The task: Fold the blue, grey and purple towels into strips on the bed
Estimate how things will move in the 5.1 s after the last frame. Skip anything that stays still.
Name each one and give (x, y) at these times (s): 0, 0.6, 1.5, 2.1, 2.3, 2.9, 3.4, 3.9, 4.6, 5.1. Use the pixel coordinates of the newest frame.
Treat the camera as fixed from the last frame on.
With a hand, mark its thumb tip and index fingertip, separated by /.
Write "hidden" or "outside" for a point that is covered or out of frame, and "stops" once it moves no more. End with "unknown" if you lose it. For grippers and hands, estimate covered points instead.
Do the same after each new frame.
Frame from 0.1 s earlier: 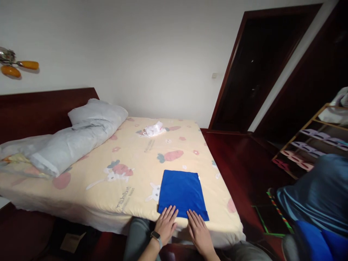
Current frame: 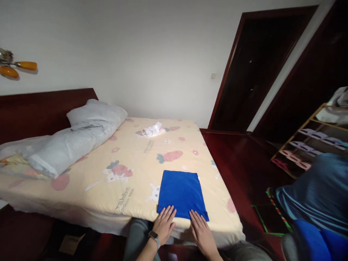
blue towel: (182, 193) (181, 193) (182, 194) (182, 194) (182, 195) (182, 193) (182, 193) (181, 197) (181, 199) (181, 202)
left hand: (174, 222)/(178, 209) (156, 212)/(165, 206) (158, 204)/(160, 201) (159, 206)/(160, 206) (159, 204)/(160, 206) (173, 216)/(178, 205) (157, 209)/(165, 201) (160, 209)/(159, 206) (159, 210)/(159, 203) (158, 209)/(160, 206)
right hand: (192, 226)/(186, 212) (207, 222)/(200, 212) (208, 212)/(205, 211) (207, 210)/(206, 213) (207, 211)/(207, 214) (196, 223)/(189, 210) (211, 220)/(202, 208) (208, 212)/(205, 211) unknown

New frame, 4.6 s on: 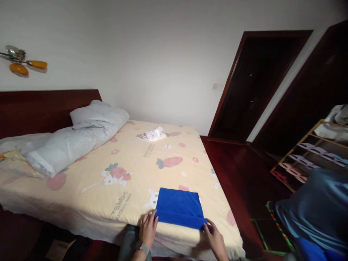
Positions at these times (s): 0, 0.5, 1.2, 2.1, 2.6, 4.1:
left hand: (157, 218)/(157, 210) (156, 217)/(157, 214) (179, 236)/(183, 219) (157, 205)/(158, 201) (156, 204)/(157, 201) (158, 199)/(158, 203)

